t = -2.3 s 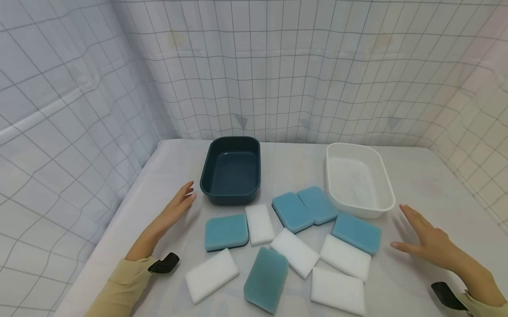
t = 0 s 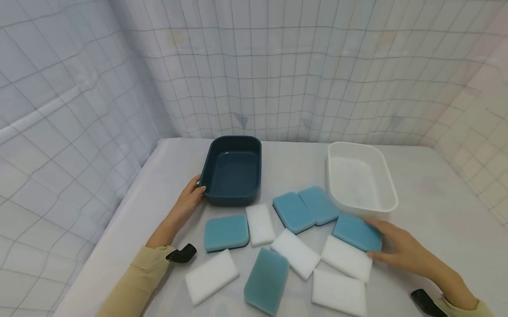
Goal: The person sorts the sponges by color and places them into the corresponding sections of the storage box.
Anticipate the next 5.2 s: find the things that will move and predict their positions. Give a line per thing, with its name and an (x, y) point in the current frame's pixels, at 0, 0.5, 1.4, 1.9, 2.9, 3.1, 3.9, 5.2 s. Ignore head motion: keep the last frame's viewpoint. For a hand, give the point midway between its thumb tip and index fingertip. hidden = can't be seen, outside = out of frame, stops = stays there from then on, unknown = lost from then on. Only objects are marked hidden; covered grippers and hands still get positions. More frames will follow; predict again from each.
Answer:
blue sponge: (358, 233) (358, 231) (363, 228) (362, 221) (340, 195) (331, 191) (300, 180) (246, 176)
right hand: (355, 236) (357, 237) (363, 231) (367, 227) (346, 200) (338, 196) (305, 183) (247, 177)

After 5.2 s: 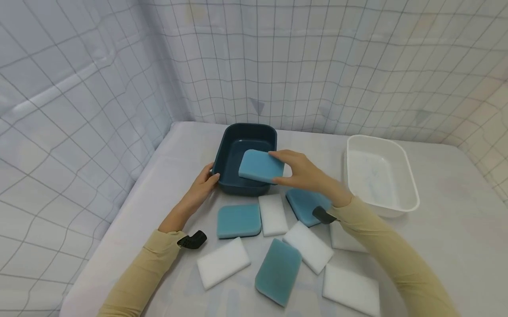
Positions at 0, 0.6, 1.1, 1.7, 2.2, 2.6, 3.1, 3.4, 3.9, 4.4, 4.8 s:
blue sponge: (261, 166) (249, 164) (247, 170) stops
right hand: (263, 167) (250, 165) (246, 170) (249, 171) (255, 170) (270, 171) (290, 175) (297, 180) (296, 191) (297, 204) (297, 205)

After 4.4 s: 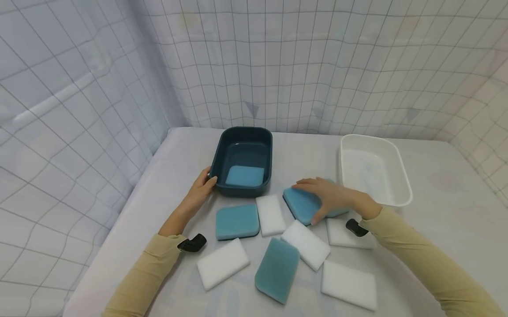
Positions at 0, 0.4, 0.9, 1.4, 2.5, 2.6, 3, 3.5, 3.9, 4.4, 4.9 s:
blue sponge: (302, 205) (302, 205) (302, 203) (304, 197) (294, 181) (290, 180) (273, 172) (261, 160) (260, 156) (249, 153) (249, 153)
right hand: (294, 204) (294, 205) (293, 203) (294, 197) (285, 182) (282, 180) (266, 173) (252, 162) (250, 157) (250, 154) (256, 155)

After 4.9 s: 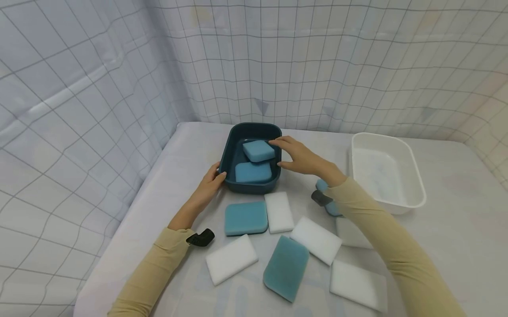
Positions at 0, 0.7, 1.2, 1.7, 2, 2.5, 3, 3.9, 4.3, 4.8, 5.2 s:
blue sponge: (330, 202) (330, 202) (330, 202) (330, 202) (330, 202) (336, 198) (335, 199) (327, 192) (321, 186) (313, 180) (301, 175)
right hand: (266, 153) (288, 161) (302, 168) (312, 178) (312, 181) (314, 195) (315, 198) (309, 189) (303, 184) (295, 178) (283, 174)

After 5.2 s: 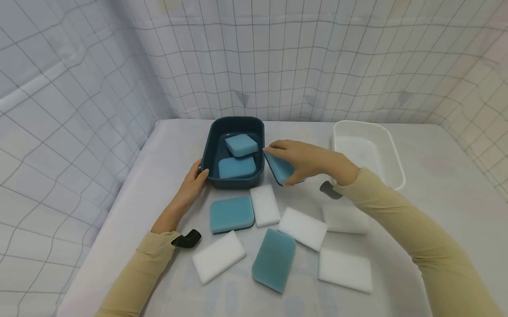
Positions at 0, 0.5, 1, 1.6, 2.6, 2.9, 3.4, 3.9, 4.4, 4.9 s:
blue sponge: (280, 167) (252, 168) (240, 166) (235, 160) stops
right hand: (265, 167) (238, 169) (226, 167) (227, 162) (227, 166) (228, 168) (227, 173) (228, 178) (225, 195) (225, 210)

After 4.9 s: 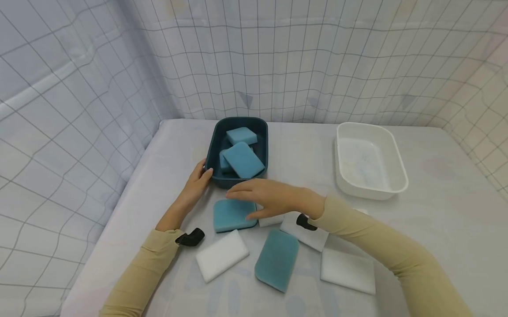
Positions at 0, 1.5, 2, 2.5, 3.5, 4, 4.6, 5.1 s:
blue sponge: (235, 215) (235, 215) (233, 210) (232, 201) (237, 172) (238, 160) stops
right hand: (229, 209) (233, 218) (233, 214) (233, 205) (237, 177) (237, 167) (237, 158) (239, 160)

